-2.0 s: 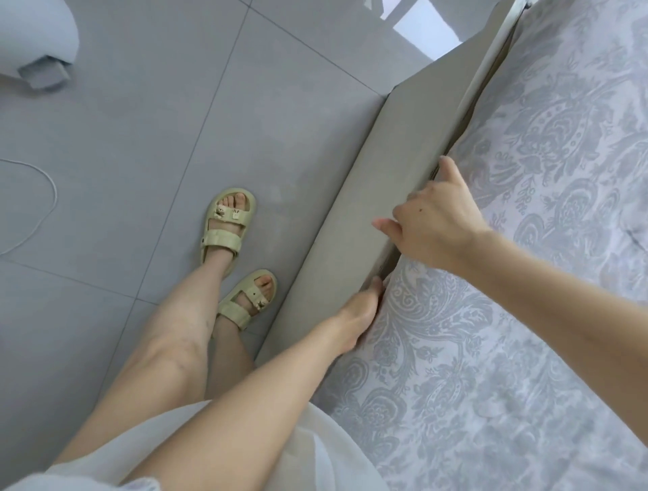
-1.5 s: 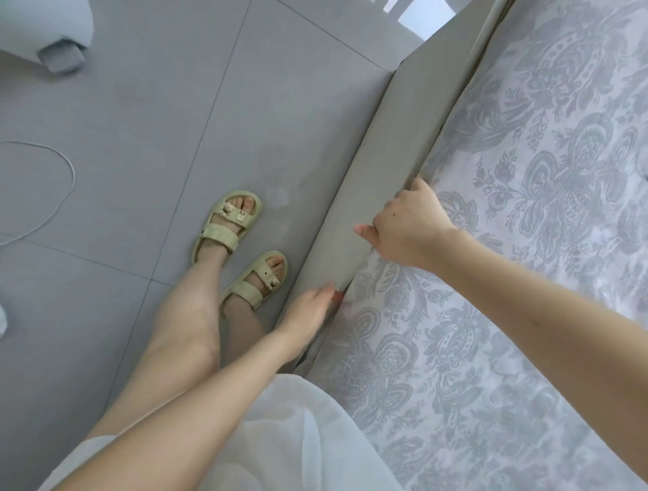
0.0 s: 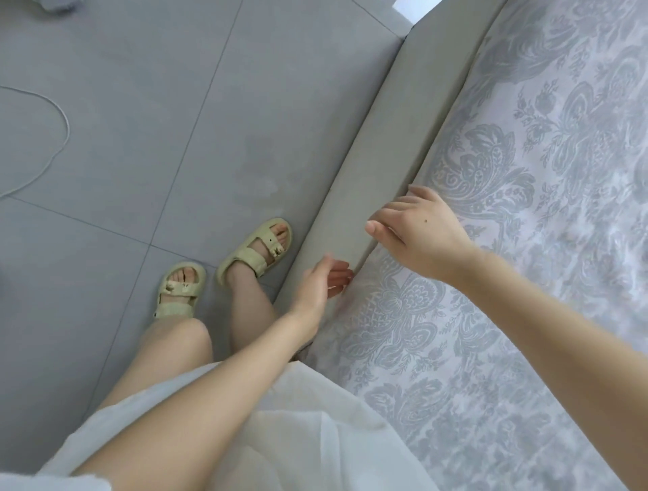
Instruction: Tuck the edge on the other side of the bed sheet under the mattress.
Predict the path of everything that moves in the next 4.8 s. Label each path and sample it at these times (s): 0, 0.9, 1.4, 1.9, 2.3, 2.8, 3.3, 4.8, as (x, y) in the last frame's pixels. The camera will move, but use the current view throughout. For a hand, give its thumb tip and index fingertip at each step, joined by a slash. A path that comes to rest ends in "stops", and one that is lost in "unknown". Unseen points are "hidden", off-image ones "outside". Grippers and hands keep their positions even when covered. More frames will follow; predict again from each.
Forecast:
grey floral bed sheet: (516, 243) (438, 328) (406, 389) (396, 446) (389, 444) (372, 482) outside outside
left hand: (329, 253)/(352, 267) (324, 338)/(344, 346) (290, 348)/(312, 357) (282, 352)/(315, 366) (247, 433)/(260, 454) (263, 449)/(289, 454) (222, 451)/(242, 467) outside
right hand: (368, 220)/(382, 232) (308, 320)/(353, 333) (303, 314)/(346, 321) (293, 364)/(321, 359) (272, 446)/(283, 448) (244, 446)/(286, 452) (242, 431)/(281, 411) outside

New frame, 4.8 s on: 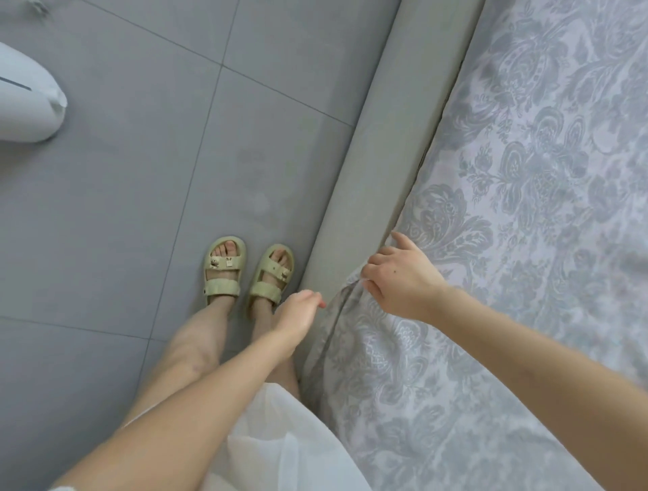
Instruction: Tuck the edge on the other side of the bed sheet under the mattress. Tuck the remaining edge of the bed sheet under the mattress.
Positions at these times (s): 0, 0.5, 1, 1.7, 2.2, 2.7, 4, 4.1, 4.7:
grey floral bed sheet: (516, 263) (492, 289) (492, 287) (486, 354) (453, 373) (432, 384) outside outside outside
left hand: (321, 297)/(327, 310) (337, 304)/(356, 313) (350, 290)/(371, 310) (320, 373)/(326, 388) (310, 404)/(325, 403) (295, 390)/(316, 407) outside outside (250, 489)/outside
right hand: (364, 276)/(372, 281) (355, 284)/(389, 296) (345, 277)/(369, 277) (340, 337)/(351, 338) (301, 392)/(327, 378) (295, 384)/(333, 391) (287, 487)/(309, 474) (287, 490)/(308, 481) outside

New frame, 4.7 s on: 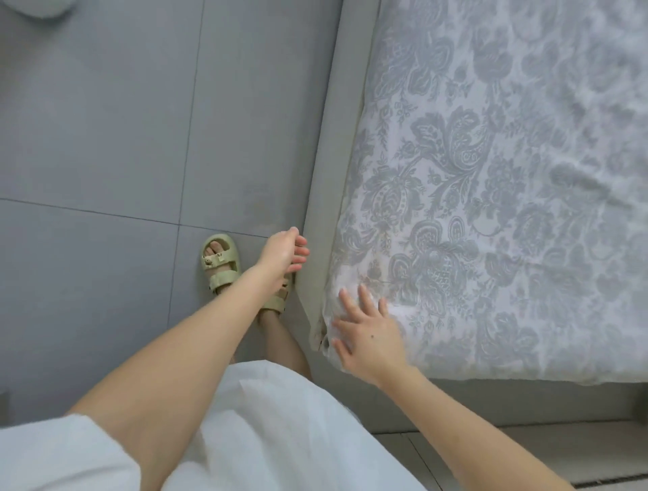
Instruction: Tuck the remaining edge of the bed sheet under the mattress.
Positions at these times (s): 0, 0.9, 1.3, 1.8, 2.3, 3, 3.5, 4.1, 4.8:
grey floral bed sheet: (496, 202) outside outside outside outside outside outside outside outside
right hand: (336, 340)/(336, 327) outside unknown

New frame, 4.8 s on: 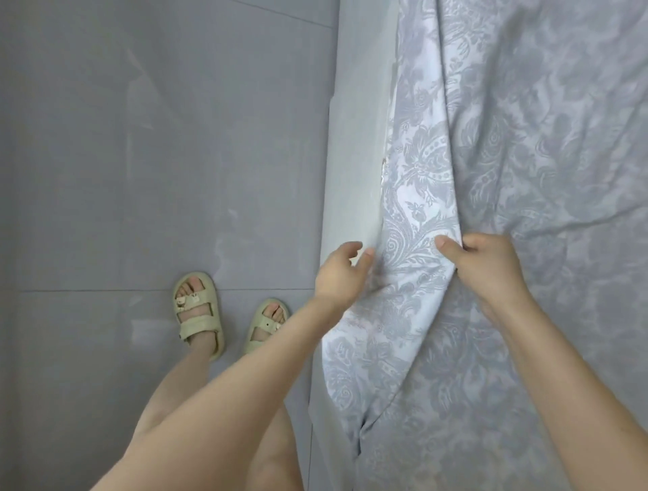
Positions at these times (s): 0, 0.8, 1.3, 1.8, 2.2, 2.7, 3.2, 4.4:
grey floral bed sheet: (506, 223) (489, 218) (525, 162) outside outside outside outside outside
left hand: (372, 246)/(366, 245) (232, 217)/(216, 223) (341, 129)/(323, 135) outside outside outside outside outside
right hand: (434, 236)/(451, 266) (432, 236)/(426, 247) (441, 140)/(489, 102) outside outside outside outside outside

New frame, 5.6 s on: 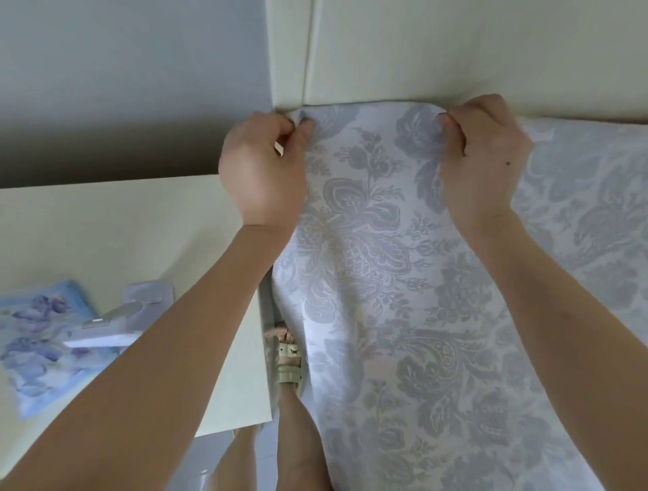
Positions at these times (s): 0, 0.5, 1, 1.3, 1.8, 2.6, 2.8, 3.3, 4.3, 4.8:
grey floral bed sheet: (456, 294) (469, 305) (444, 286) (439, 278) (488, 283) (502, 292) (505, 300) (533, 308) (475, 287) (483, 286)
left hand: (303, 114)/(291, 145) (316, 176)/(328, 179) (296, 166)/(327, 176) (299, 167)/(340, 175) (346, 146)/(403, 161) (386, 123)/(435, 152) (416, 109)/(475, 162) (504, 114)/(536, 167) (355, 132)/(378, 174) (401, 147)/(395, 163)
right hand: (452, 115)/(449, 131) (413, 165)/(404, 151) (369, 170)/(362, 166) (362, 151)/(356, 141) (437, 71)/(445, 72) (473, 47)/(442, 100) (468, 48)/(402, 142) (506, 40)/(463, 150) (347, 97)/(382, 166) (465, 91)/(429, 139)

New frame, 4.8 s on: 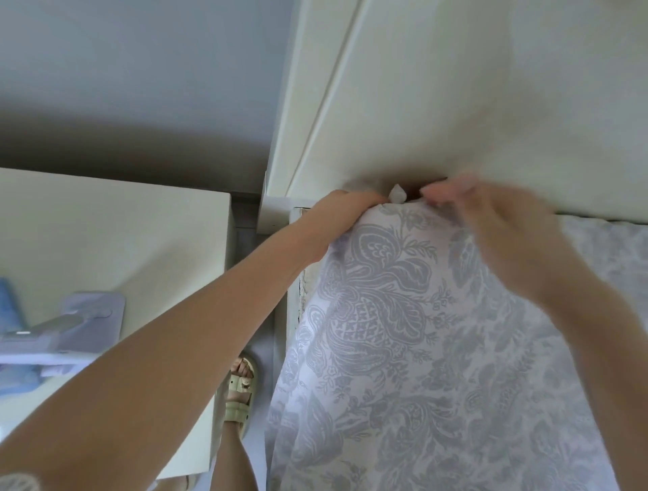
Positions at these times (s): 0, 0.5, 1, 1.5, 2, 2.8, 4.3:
grey floral bed sheet: (456, 349) (416, 337) (390, 351) (382, 356) (385, 375) (390, 416) (389, 443)
left hand: (391, 200)/(383, 213) (325, 207)/(337, 209) (283, 264)/(304, 287) (288, 268)/(315, 283) (269, 333)/(293, 349) (268, 403)/(286, 407) (279, 422)/(314, 428)
right hand: (464, 165)/(421, 199) (336, 201)/(333, 211) (340, 202)/(353, 221) (299, 248)/(314, 245) (271, 291)/(286, 282) (261, 343)/(294, 327) (264, 414)/(305, 382)

